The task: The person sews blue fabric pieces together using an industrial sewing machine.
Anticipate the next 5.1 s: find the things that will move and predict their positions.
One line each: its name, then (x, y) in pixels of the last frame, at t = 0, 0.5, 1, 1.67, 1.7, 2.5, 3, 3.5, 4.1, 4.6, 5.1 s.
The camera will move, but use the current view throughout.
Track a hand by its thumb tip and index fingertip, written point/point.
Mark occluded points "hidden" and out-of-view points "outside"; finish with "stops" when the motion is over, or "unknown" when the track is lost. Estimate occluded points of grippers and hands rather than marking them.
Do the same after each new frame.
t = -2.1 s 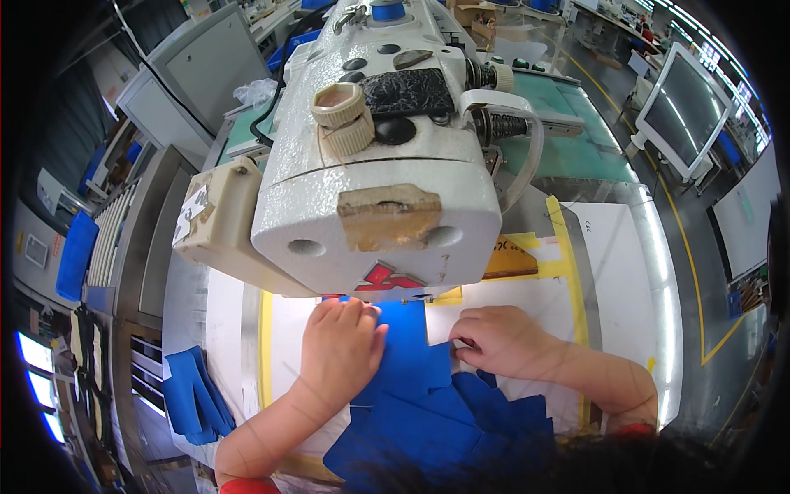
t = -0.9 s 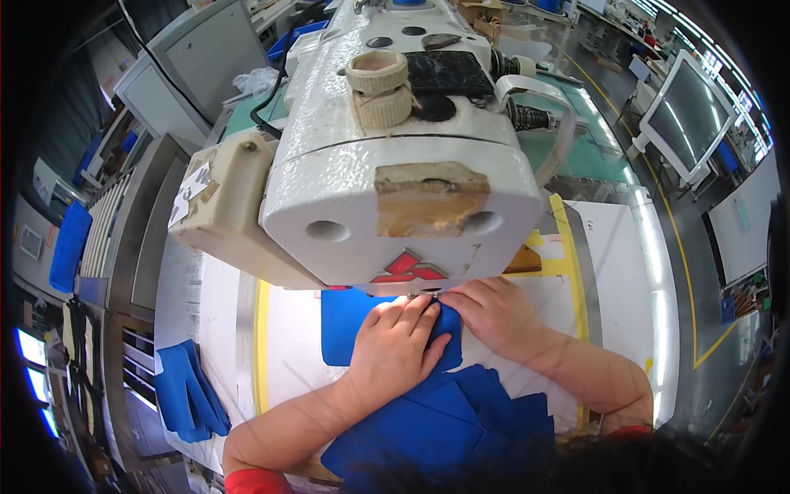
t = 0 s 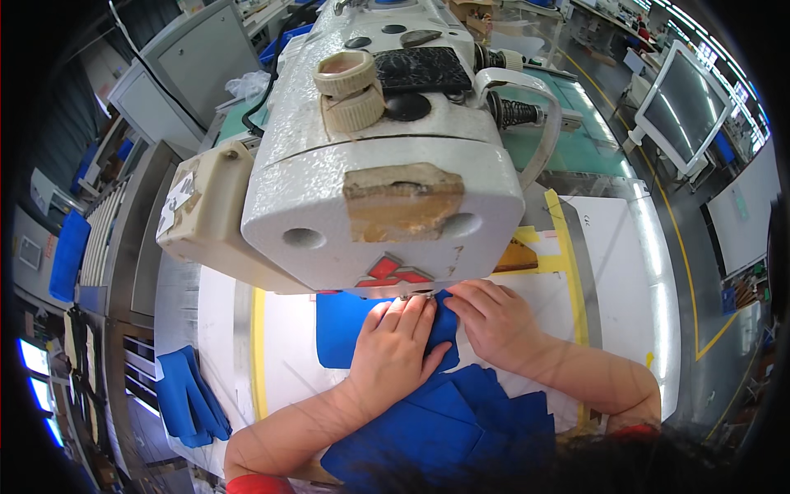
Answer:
sewn blue fabric panel with white backing: (439, 340) (439, 337) (439, 336) (408, 330) (403, 329) (398, 334) (623, 336) (613, 461) (595, 488) hidden hidden
small blue fabric piece: (181, 399) (181, 399) (181, 399) (181, 399) (181, 399) (181, 399) (181, 399) (181, 399) (181, 399) (164, 384) (154, 351)
left hand: (442, 345)/(429, 302) (441, 343)/(430, 299) (439, 343)/(428, 300) (396, 325)/(397, 308) (392, 323)/(394, 309) (363, 369)/(371, 360) (348, 375)/(360, 366) (330, 358)/(339, 350) (372, 385)/(373, 371) (155, 371)/(143, 364) (140, 363)/(139, 358)
right hand: (463, 319)/(451, 299) (461, 321)/(449, 299) (459, 321)/(449, 298) (410, 392)/(398, 372) (400, 398)/(388, 374) (427, 375)/(410, 350) (687, 319)/(689, 304) (644, 441)/(648, 427) (607, 409)/(606, 404) (357, 355)/(361, 354) (357, 353)/(358, 348)

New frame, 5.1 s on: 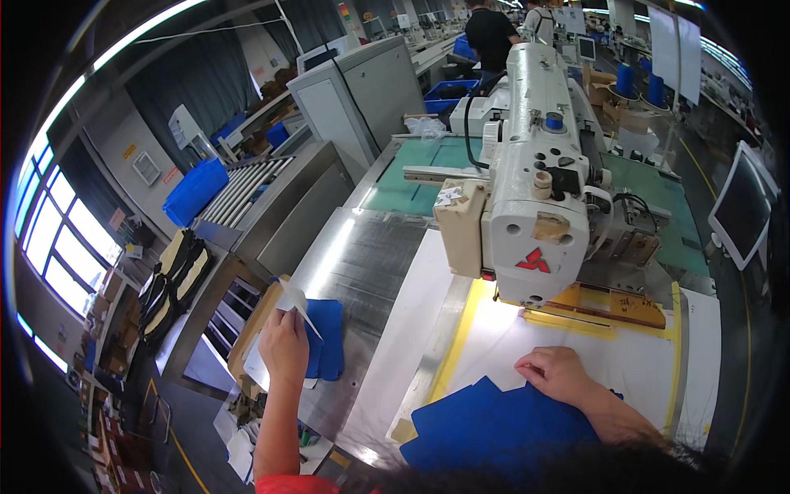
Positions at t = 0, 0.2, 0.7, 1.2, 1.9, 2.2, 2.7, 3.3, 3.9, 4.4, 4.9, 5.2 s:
small blue fabric piece: (296, 311) (415, 346) (433, 359) (494, 329) (598, 300) (599, 296) stops
left hand: (298, 314)/(296, 310) (417, 354)/(412, 350) (459, 325)/(457, 323) (462, 297)/(458, 289) (537, 371)/(548, 330) (543, 372)/(553, 327) (543, 373)/(552, 330) (544, 372)/(552, 331) (538, 373)/(546, 332) stops
right hand: (521, 369)/(521, 366) (519, 370)/(519, 367) (498, 356)/(485, 340) (527, 332)/(528, 327) (570, 363)/(583, 330) (575, 364)/(587, 332) stops

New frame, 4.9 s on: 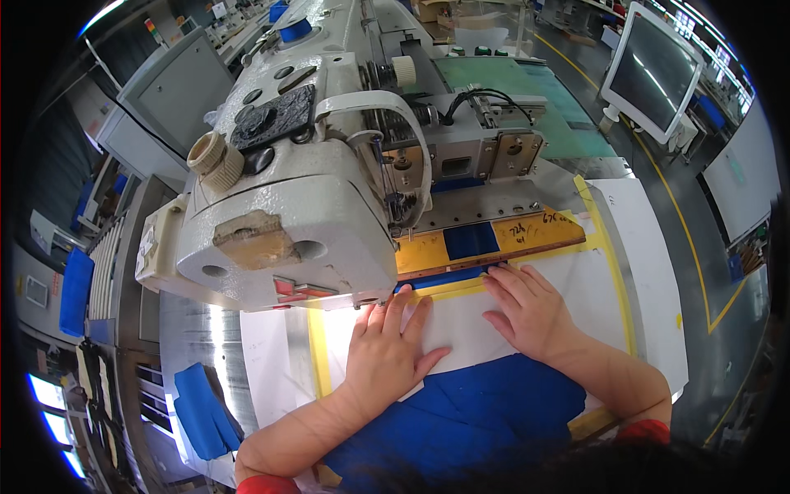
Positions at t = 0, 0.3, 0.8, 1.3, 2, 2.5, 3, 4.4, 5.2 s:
large blue fabric panel with white backing: (459, 417) (459, 417) (459, 417) (459, 417) (459, 417) (459, 417) (459, 417) (459, 417) (435, 446)
left hand: (444, 350)/(425, 301) (440, 350)/(421, 302) (440, 349)/(419, 301) (438, 349)/(419, 300) (442, 350)/(424, 299) (439, 352)/(421, 301) (438, 350)/(420, 300) (440, 358)/(413, 305) (411, 438)/(407, 421)
right hand: (486, 316)/(488, 282) (485, 316)/(488, 281) (484, 317)/(490, 282) (483, 317)/(490, 282) (489, 316)/(488, 281) (488, 318)/(488, 282) (486, 317)/(489, 283) (488, 318)/(492, 282) (443, 436)/(442, 413)

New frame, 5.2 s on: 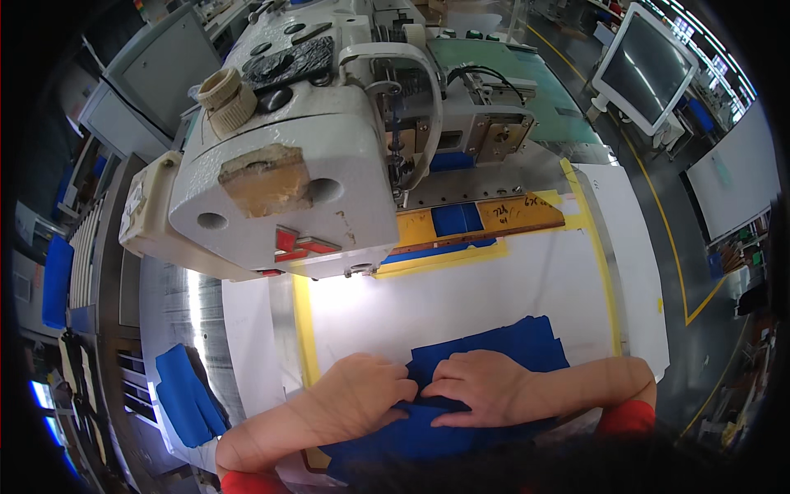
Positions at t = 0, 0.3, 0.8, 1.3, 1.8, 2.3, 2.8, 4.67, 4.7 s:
large blue fabric panel with white backing: (426, 420) (420, 368) (445, 319) (447, 313) (431, 323) (428, 320) (431, 325) (440, 315) (439, 315)
left hand: (400, 413)/(396, 396) (391, 321)/(394, 296) (417, 322)/(401, 278) (415, 320)/(403, 272) (411, 321)/(400, 273) (406, 320)/(394, 273) (414, 319)/(398, 269) (420, 327)/(398, 273) (421, 326)/(399, 273)
right hand: (433, 410)/(431, 387) (431, 313)/(431, 301) (439, 256)/(441, 241) (452, 245)/(461, 224) (431, 310)/(425, 268) (436, 307)/(434, 263) (431, 298)/(413, 267) (462, 300)/(451, 263) (462, 300)/(451, 263)

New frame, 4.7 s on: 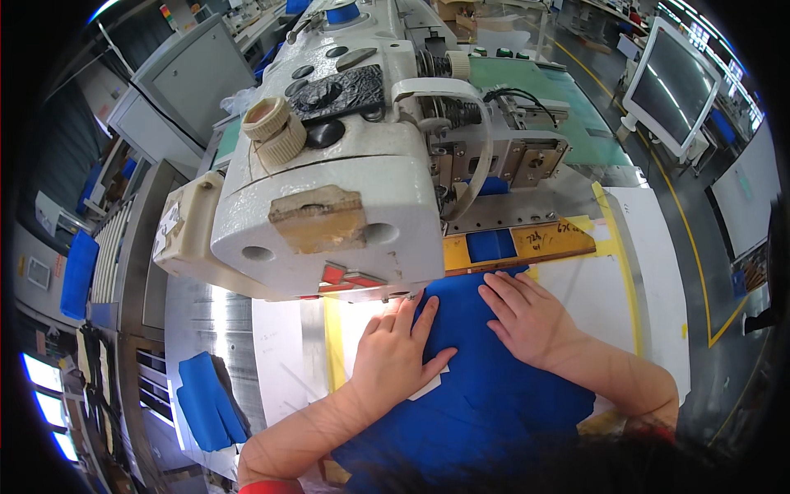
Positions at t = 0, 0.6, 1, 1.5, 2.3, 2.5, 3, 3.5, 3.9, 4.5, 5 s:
large blue fabric panel with white backing: (469, 340) (468, 341) (466, 339) (477, 338) (513, 334) (515, 335) (512, 323) stops
left hand: (451, 350)/(432, 297) (444, 349)/(428, 298) (445, 344)/(429, 300) (444, 337)/(423, 300) (508, 318)/(503, 294) (509, 318)/(502, 295) (509, 331)/(500, 292) stops
right hand: (492, 325)/(483, 288) (484, 327)/(482, 287) (485, 328)/(483, 290) (522, 329)/(508, 297) (525, 299)/(515, 285) (525, 300)/(515, 286) (537, 294)/(527, 280) (527, 298)/(519, 284) (519, 268)/(519, 256) (525, 300)/(521, 286) (527, 300)/(522, 286)

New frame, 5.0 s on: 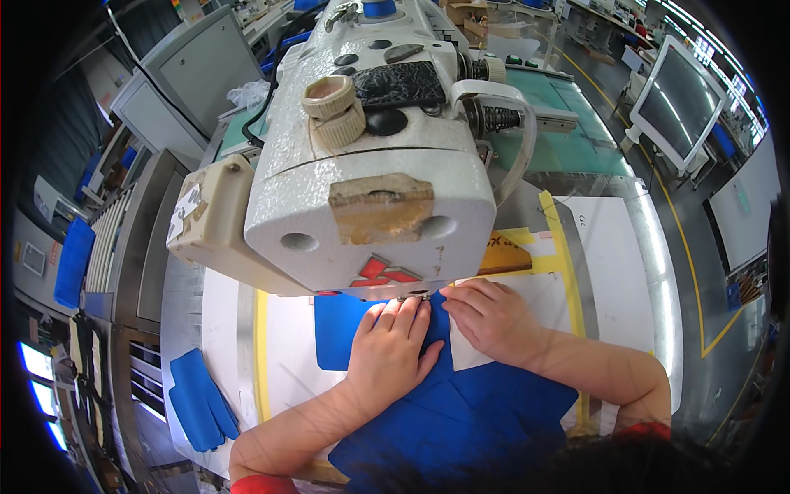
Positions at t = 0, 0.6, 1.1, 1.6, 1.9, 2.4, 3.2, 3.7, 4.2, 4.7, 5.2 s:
large blue fabric panel with white backing: (437, 336) (430, 335) (430, 325) (384, 328) (376, 332) (597, 319) (587, 465) hidden hidden hidden hidden
small blue fabric piece: (201, 401) (201, 401) (201, 401) (201, 401) (201, 401) (201, 401) (201, 401) (201, 401) (184, 373) (171, 362) (302, 356)
left hand: (437, 342)/(425, 303) (428, 340)/(420, 302) (417, 324)/(414, 314) (364, 353)/(364, 344) (329, 359)/(331, 354) (330, 357)/(334, 352) (322, 352)/(330, 348) (286, 376)/(282, 368) (177, 348)/(167, 332) (163, 374)/(147, 368) (300, 316)/(296, 316)
right hand: (454, 317)/(448, 302) (449, 320)/(443, 305) (437, 383)/(425, 365) (411, 369)/(401, 347) (407, 372)/(393, 352) (677, 302)/(679, 286) (597, 471)/(599, 468) (397, 410)/(390, 402) (350, 371)/(344, 369) (347, 376)/(341, 373) (327, 378)/(303, 368)

